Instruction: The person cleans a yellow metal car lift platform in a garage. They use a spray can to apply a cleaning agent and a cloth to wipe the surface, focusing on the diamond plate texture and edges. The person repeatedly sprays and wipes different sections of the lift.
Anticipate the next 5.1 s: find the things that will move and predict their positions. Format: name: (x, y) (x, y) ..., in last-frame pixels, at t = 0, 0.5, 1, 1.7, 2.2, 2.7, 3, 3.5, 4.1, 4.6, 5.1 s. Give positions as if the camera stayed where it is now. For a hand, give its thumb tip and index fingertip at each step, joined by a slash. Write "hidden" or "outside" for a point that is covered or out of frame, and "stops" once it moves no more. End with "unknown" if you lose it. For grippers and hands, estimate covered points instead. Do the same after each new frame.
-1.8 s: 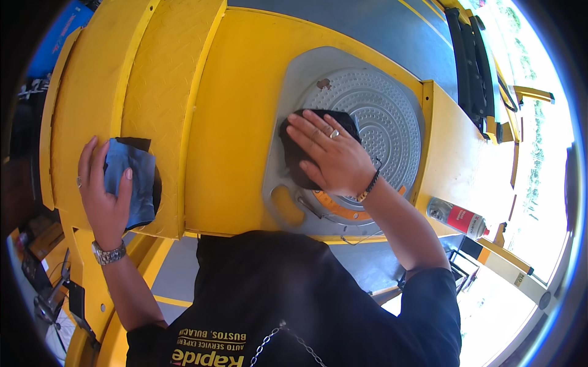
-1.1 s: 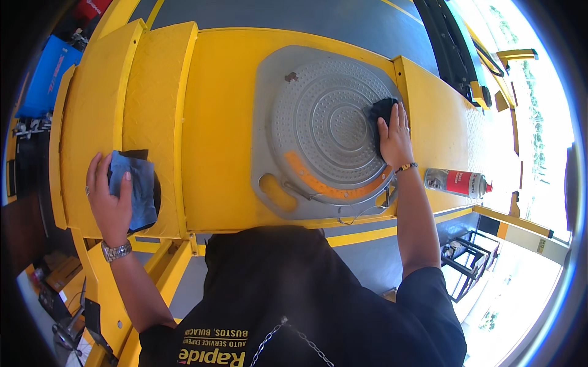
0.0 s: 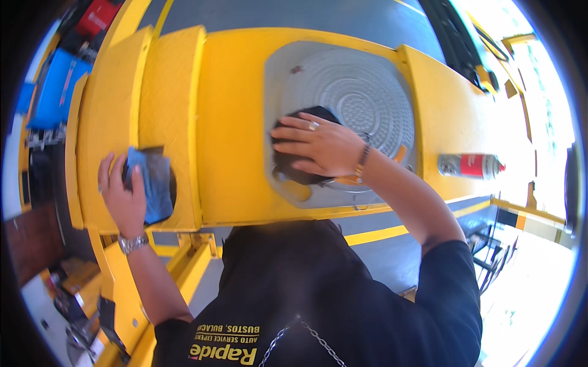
black cloth: (303, 145) (384, 112) (366, 219) (357, 207) (368, 214) (400, 159) (406, 181) (399, 174) (397, 173) (387, 170) (381, 182)
gray metal turntable plate: (340, 121) (340, 121) (338, 123) (332, 122) (336, 123) (352, 118) stops
left hand: (131, 169)/(120, 156) (119, 173)/(110, 163) (244, 150)/(240, 129) (251, 171)/(243, 139) (256, 172)/(247, 142) (304, 152)/(309, 118) (376, 171)/(390, 157) (384, 157)/(391, 147) (391, 170)/(403, 158) (383, 158)/(394, 149) (373, 155)/(388, 149)
right hand: (296, 166)/(280, 145) (376, 104)/(390, 89) (382, 209)/(375, 209) (374, 194)/(370, 190) (380, 206)/(381, 199) (397, 169)/(399, 166) (381, 171)/(383, 168) (377, 159)/(381, 153) (384, 146)/(384, 144) (377, 141)/(379, 139) (384, 159)/(383, 155)

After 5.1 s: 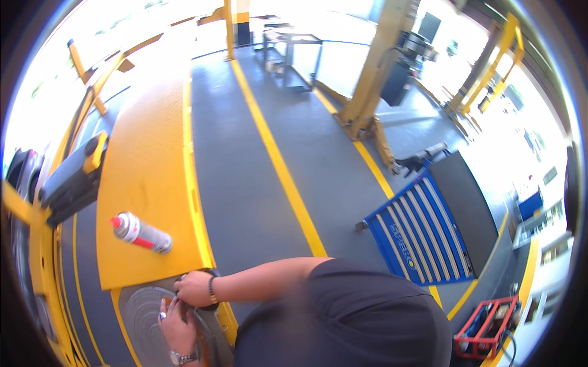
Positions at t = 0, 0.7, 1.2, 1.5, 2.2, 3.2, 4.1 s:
black cloth: (210, 289) (213, 281) (204, 300) (206, 296) (211, 281) (213, 356) (234, 355)
left hand: (189, 315)/(179, 301) (223, 325)/(214, 320) (207, 342)/(201, 339) (225, 359)/(220, 357) outside (240, 361)/(228, 360) outside
right hand: (189, 299)/(187, 297) (198, 272)/(193, 272) (192, 292)/(186, 283) (188, 288)/(185, 279) (192, 274)/(188, 263) (202, 348)/(194, 348) (223, 349)/(221, 354)

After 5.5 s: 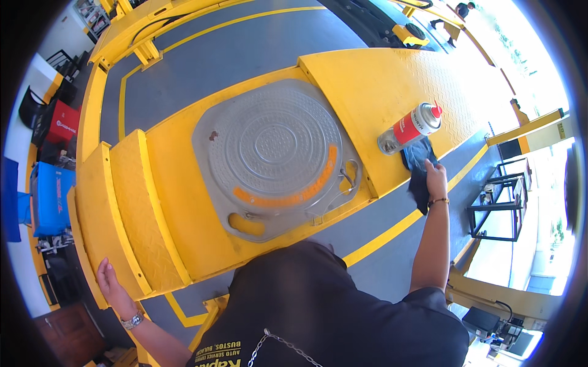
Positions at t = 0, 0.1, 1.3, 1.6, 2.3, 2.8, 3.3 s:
black cloth: (419, 188) (417, 189) (266, 177) stops
smooth yellow metal panel: (106, 225) (106, 225) (110, 234) (109, 238) (130, 219) (137, 227) (185, 211)
left hand: (108, 271)/(106, 265) (108, 279)/(106, 274) (125, 291)/(121, 296) (147, 292)/(138, 300) (156, 292)/(152, 280) (152, 318)/(147, 295) (111, 305)/(103, 268)
right hand: (427, 158)/(429, 162) (430, 161)/(439, 164) (272, 170)/(275, 156) (163, 241)/(157, 228) (91, 162)/(96, 144) (106, 133)/(122, 119) (313, 96)/(296, 98)

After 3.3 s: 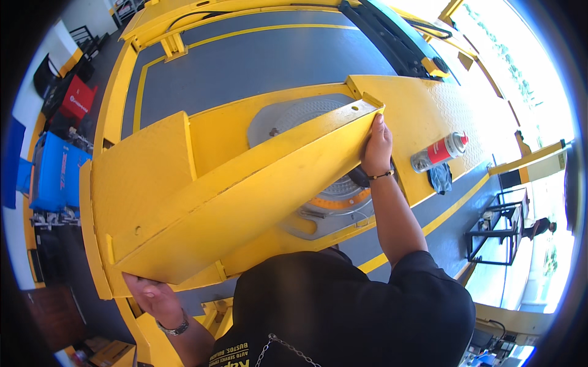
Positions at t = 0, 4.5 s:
black cloth: (359, 176) (403, 159)
right hand: (377, 114)/(358, 112) (360, 161)/(366, 157)

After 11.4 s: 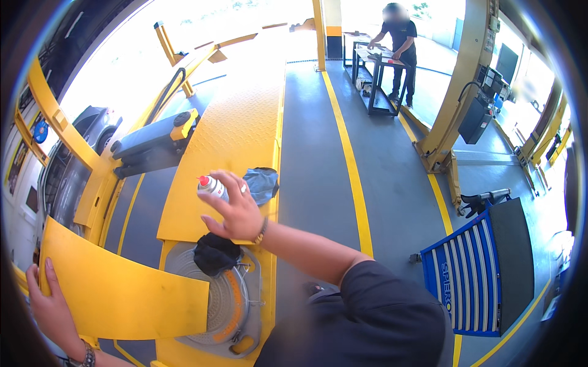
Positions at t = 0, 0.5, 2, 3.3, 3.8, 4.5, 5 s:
red and silver spray can: (215, 191) (220, 196) (249, 297) (176, 276) (187, 299) (234, 288) (234, 218)
smooth yellow metal panel: (119, 292) (121, 291) (110, 283) (107, 283) (107, 280) (114, 282) (119, 284)
left hand: (46, 267)/(34, 266) (47, 268)/(38, 266) (47, 246)/(33, 251) (43, 244)/(44, 252) (44, 239)/(43, 235) (54, 244)/(38, 228) (65, 251)/(46, 225)
right hand: (207, 216)/(203, 193) (209, 206)/(206, 165) (240, 320)/(214, 310) (165, 314)/(127, 311) (184, 334)/(143, 336) (227, 318)/(195, 309) (204, 239)/(188, 198)

